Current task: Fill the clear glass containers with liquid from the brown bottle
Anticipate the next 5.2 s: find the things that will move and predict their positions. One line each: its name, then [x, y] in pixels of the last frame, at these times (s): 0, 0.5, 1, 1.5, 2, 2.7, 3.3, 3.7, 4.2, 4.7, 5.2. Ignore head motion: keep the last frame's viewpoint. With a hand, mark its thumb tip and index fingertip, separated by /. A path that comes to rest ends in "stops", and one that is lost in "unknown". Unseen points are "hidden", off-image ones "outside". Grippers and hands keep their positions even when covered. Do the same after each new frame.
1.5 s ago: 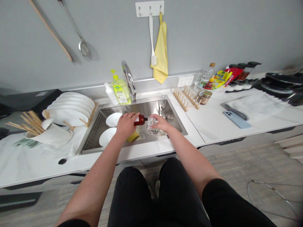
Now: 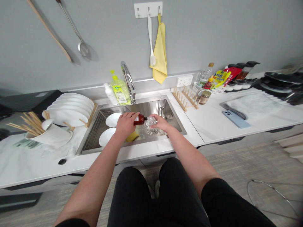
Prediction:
brown bottle: [138, 119] [138, 119] [138, 119] [139, 118] [139, 118] [139, 118] [139, 119] [138, 120] [134, 120] [124, 121] [106, 130]
clear square glass container: [151, 121] [152, 121] [152, 121] [151, 120] [152, 120] [151, 120] [151, 120] [151, 120] [151, 120] [151, 122] [159, 129]
left hand: [133, 124]/[139, 113] [133, 123]/[139, 113] [133, 123]/[139, 113] [134, 122]/[139, 112] [133, 122]/[139, 112] [134, 122]/[139, 112] [135, 124]/[139, 113] [137, 126]/[138, 113] [139, 125]/[134, 115] [129, 126]/[125, 115] [113, 134]/[107, 124]
right hand: [149, 128]/[149, 118] [149, 128]/[149, 118] [149, 128]/[149, 117] [149, 128]/[149, 117] [149, 127]/[149, 117] [150, 127]/[149, 117] [150, 128]/[149, 117] [150, 127]/[149, 117] [150, 127]/[149, 117] [150, 129]/[150, 118] [158, 136]/[160, 123]

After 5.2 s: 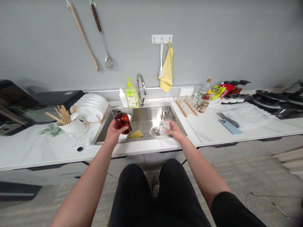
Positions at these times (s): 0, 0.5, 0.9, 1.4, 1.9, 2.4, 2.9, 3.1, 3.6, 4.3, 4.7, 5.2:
brown bottle: [123, 123] [117, 134] [118, 137] [108, 140] [121, 140] [117, 145] [117, 144] [117, 144] [129, 142] [130, 144] stops
clear square glass container: [164, 127] [174, 134] [175, 135] [171, 135] [167, 136] [167, 138] stops
white pump cap with tube: [88, 141] [88, 141] [88, 141] [88, 141] [88, 141] [88, 141] [88, 141] [88, 141] [88, 141] [86, 141] [88, 139] [109, 136]
left hand: [129, 127]/[124, 119] [124, 138]/[116, 129] [126, 140]/[119, 131] [116, 144]/[108, 135] [128, 143]/[121, 134] [124, 149]/[116, 139] [124, 150]/[115, 137] [124, 151]/[117, 141] [134, 150]/[127, 139] [89, 141]/[85, 142] [93, 141]/[86, 143] unknown
right hand: [164, 133]/[165, 123] [173, 140]/[176, 130] [175, 142]/[177, 131] [171, 141]/[173, 130] [166, 142]/[167, 130] [166, 144]/[168, 133] stops

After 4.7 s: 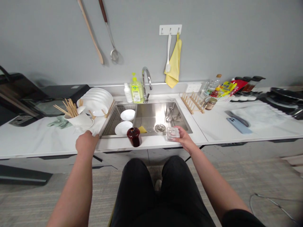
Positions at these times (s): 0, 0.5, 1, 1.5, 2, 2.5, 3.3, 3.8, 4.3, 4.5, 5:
clear square glass container: [173, 134] [173, 135] [174, 141] [172, 145] [169, 146] stops
white pump cap with tube: [94, 132] [112, 131] [148, 127] [165, 131] [170, 135] [170, 138] [170, 138] [170, 141] [170, 141] [168, 140] [167, 141]
right hand: [172, 140]/[174, 129] [173, 141]/[175, 129] [172, 149]/[175, 134] [169, 154]/[172, 136] [168, 154]/[170, 137] [167, 154]/[169, 136] [166, 153]/[169, 136] [165, 153]/[168, 136] stops

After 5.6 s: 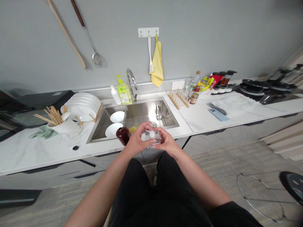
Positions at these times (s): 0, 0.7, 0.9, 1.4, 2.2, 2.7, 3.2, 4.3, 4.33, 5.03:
clear square glass container: [154, 139] [154, 139] [155, 139] [155, 139] [161, 148] [176, 126] hidden [185, 109] stops
white pump cap with tube: [152, 134] [152, 134] [153, 134] [152, 135] [160, 141] [178, 122] hidden [188, 104] stops
clear square glass container: [71, 134] [71, 134] [71, 134] [71, 134] [71, 134] [71, 134] [71, 134] [71, 134] [71, 134] [51, 138]
left hand: [155, 140]/[151, 123] [155, 140]/[149, 124] [153, 138]/[149, 123] [155, 140]/[152, 124] [162, 145]/[161, 135] [151, 145]/[149, 133] [153, 133]/[154, 127] [96, 141]/[97, 138] [88, 140]/[88, 137] [64, 137]/[44, 140]
right hand: [151, 148]/[153, 131] [151, 149]/[153, 131] [152, 149]/[154, 131] [151, 150]/[154, 131] [163, 156]/[157, 139] [175, 131]/[178, 121] unknown

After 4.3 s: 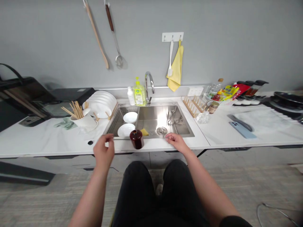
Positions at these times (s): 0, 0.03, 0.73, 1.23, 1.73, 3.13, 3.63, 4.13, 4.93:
clear square glass container: [88, 129] [88, 129] [73, 131] [162, 164] [165, 165] [164, 167] [164, 166] stops
white pump cap with tube: hidden hidden [67, 132] [158, 160] [161, 162] [161, 162] [156, 158] [154, 156] [149, 158]
left hand: [111, 141]/[112, 138] [104, 138]/[104, 135] [84, 133]/[68, 133] [159, 172]/[161, 158] [172, 169]/[160, 160] [166, 166]/[163, 154] [161, 161]/[158, 154] [159, 158]/[155, 149] [153, 159]/[154, 154]
right hand: [165, 139]/[166, 139] [165, 140]/[166, 139] [166, 140]/[168, 140] [159, 186]/[156, 156] [160, 178]/[166, 164] [160, 182]/[164, 165] [161, 179]/[166, 164] [159, 179]/[166, 166] [159, 176]/[163, 162]

